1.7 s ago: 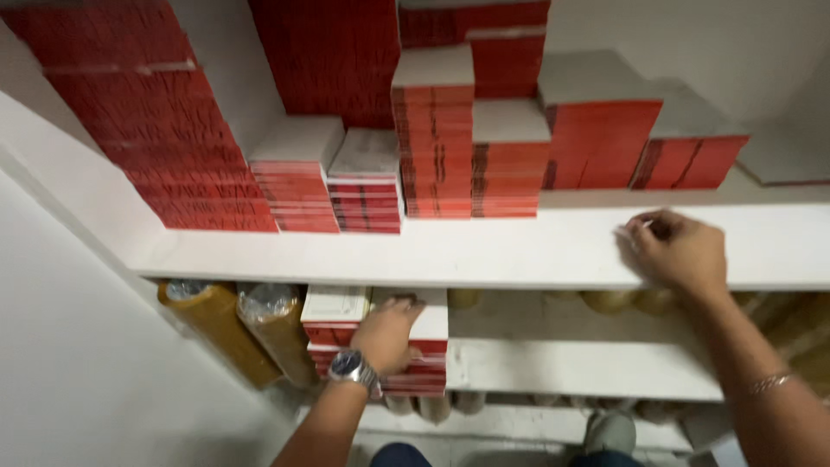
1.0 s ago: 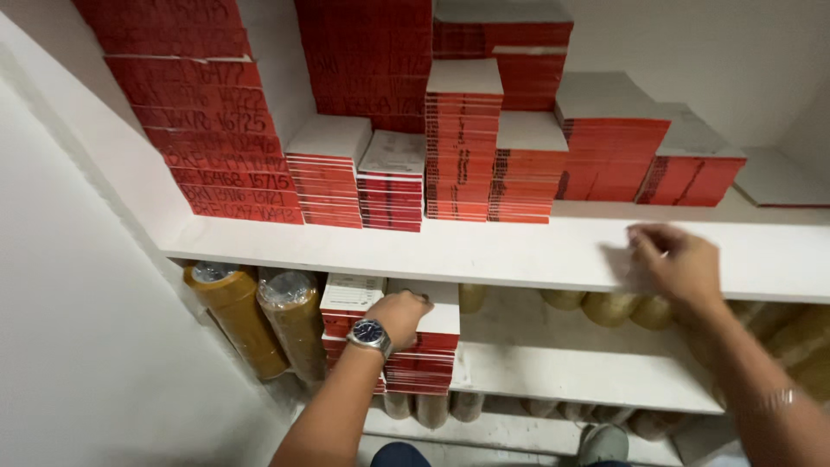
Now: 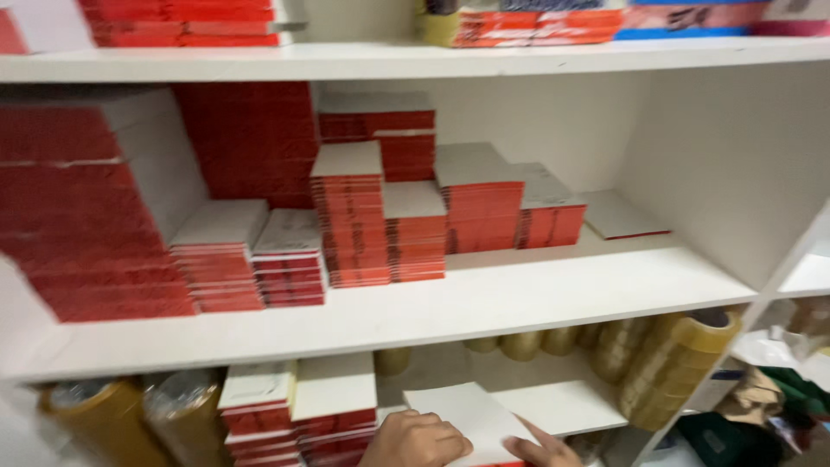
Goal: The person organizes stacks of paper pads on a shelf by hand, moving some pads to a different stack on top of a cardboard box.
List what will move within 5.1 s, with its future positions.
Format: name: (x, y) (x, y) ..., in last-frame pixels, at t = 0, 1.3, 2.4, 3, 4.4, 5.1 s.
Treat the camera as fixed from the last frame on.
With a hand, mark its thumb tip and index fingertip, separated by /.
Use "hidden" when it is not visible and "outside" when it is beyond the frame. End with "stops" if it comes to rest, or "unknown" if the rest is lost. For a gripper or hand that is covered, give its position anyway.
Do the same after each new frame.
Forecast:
white paper pad with red spine: (469, 418) (549, 201) (534, 189) (529, 193) stops
left hand: (464, 458)/(463, 450) (532, 305)/(524, 293) (528, 309)/(522, 297) (524, 312)/(522, 298) outside outside
right hand: (507, 437)/(498, 412) (593, 208)/(594, 206) (565, 195)/(575, 194) (588, 233)/(606, 220) outside outside

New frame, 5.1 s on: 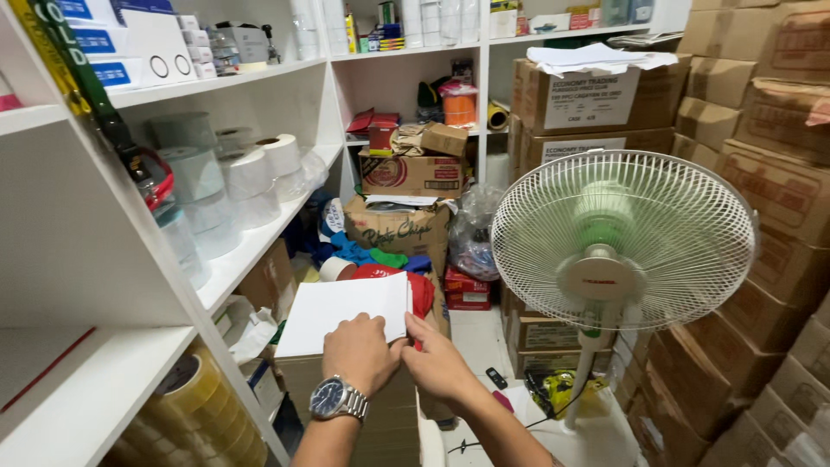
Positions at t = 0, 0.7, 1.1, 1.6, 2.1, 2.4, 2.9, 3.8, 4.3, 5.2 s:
white paper pad with red spine: (346, 314) (345, 313) (350, 312) (276, 304) (30, 345) outside outside outside stops
white paper pad with red spine: hidden hidden hidden (386, 305) (386, 305) (386, 305) (386, 305) (386, 305) (386, 305) (369, 317)
left hand: (406, 338)/(377, 339) (383, 329)/(374, 335) (386, 367)/(380, 353) outside/(132, 432) outside outside outside outside (208, 428)/(192, 397) (372, 339)/(367, 337)
right hand: (408, 348)/(408, 313) (401, 342)/(401, 314) (383, 327)/(388, 324) (308, 324)/(309, 296) (51, 365)/(62, 346) (8, 367)/(20, 363) (17, 374)/(68, 320) (12, 401)/(23, 363) (404, 368)/(413, 327) (414, 376)/(410, 318)

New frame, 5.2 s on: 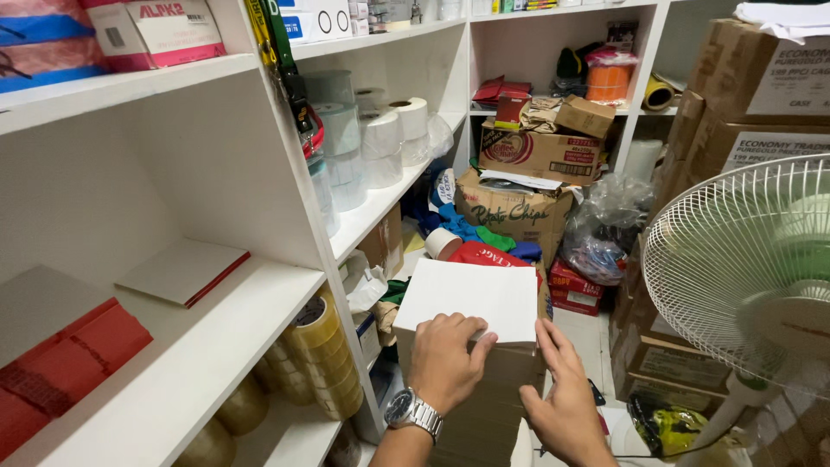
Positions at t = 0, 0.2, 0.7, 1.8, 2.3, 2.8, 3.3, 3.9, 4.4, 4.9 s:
white paper pad with red spine: (469, 298) (462, 298) (455, 293) (395, 264) (249, 268) (198, 262) (182, 261) (172, 261) stops
left hand: (493, 334)/(486, 330) (513, 347)/(492, 315) (480, 325)/(481, 332) (205, 438)/(181, 391) (205, 448)/(189, 395) (193, 436)/(191, 393) (199, 436)/(187, 389) (204, 443)/(187, 388) (204, 440)/(189, 385) (222, 400)/(188, 403)
right hand: (532, 385)/(536, 320) (519, 371)/(522, 302) (492, 334)/(493, 292) (406, 292)/(402, 267) (245, 285)/(256, 278) (186, 284)/(218, 259) (167, 295)/(202, 259) (168, 294)/(191, 284) (179, 274)/(211, 250) (472, 328)/(474, 300)

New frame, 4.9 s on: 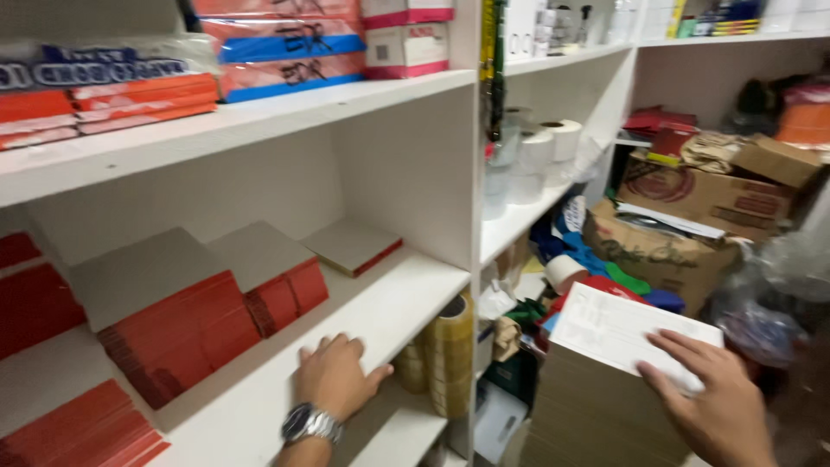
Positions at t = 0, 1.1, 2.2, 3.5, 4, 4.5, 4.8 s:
printed form pad with red spine: (629, 335) (629, 335) (631, 331) (457, 269) (367, 242) (352, 240) (352, 237)
left hand: (391, 366)/(361, 360) (427, 283)/(408, 268) (689, 379)/(673, 383) (384, 388)/(369, 340) stops
right hand: (645, 369)/(649, 339) (719, 459)/(733, 414) (705, 407)/(698, 347) (496, 295)/(493, 271) (380, 256)/(395, 252) (352, 268)/(380, 241) (354, 269)/(371, 240)

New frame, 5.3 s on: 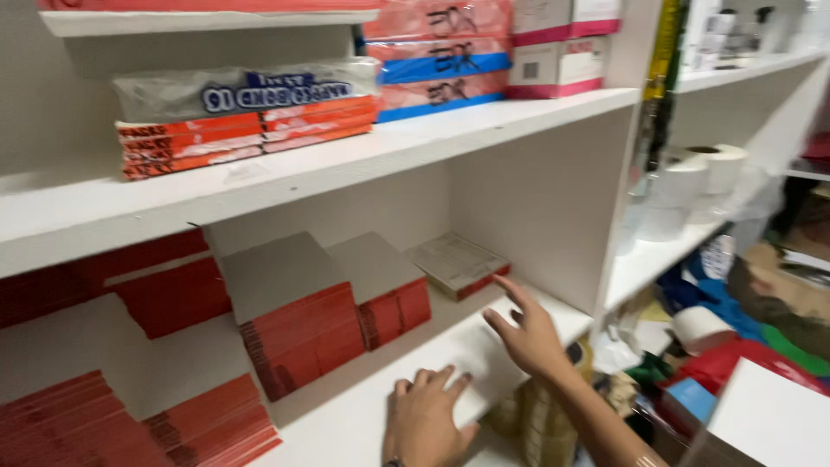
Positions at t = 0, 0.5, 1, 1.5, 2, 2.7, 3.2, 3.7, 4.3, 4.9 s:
white paper pad with red spine: (776, 418) (776, 418) (776, 418) (776, 418) outside outside (671, 342) (496, 289) (455, 262) (450, 259)
left hand: (474, 426)/(469, 376) (532, 425)/(525, 379) outside outside outside outside (490, 434)/(482, 384) (473, 444)/(475, 388) (472, 437)/(470, 385) (468, 437)/(468, 384)
right hand: (487, 312)/(491, 277) outside outside outside outside outside (746, 397)/(742, 358) (508, 311)/(519, 308) (454, 292)/(509, 268) (448, 288)/(498, 258)

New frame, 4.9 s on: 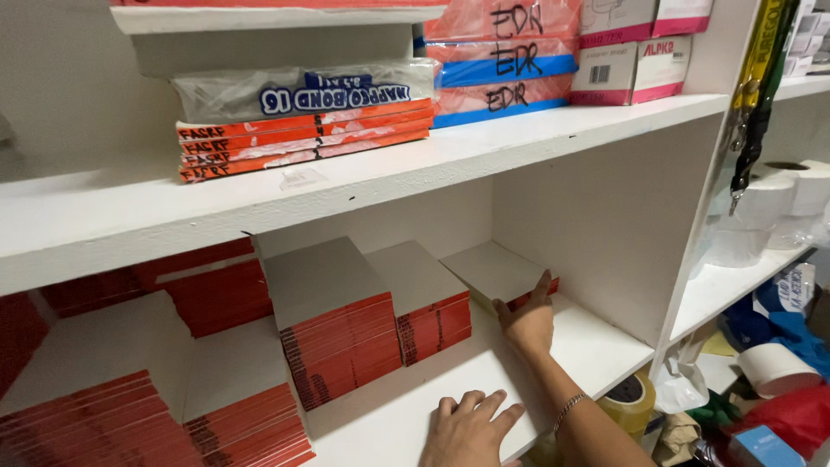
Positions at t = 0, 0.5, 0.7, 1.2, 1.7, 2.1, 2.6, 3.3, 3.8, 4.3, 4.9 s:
printed form pad with red spine: outside outside outside outside outside outside outside outside (597, 316) (514, 275) (495, 273)
left hand: (519, 465)/(519, 407) (533, 460)/(524, 405) outside/(525, 407) outside outside outside outside outside/(653, 440) (532, 461)/(512, 397) (523, 466)/(503, 402) outside/(502, 405)
right hand: (498, 300)/(553, 273) (649, 426)/(654, 375) unknown

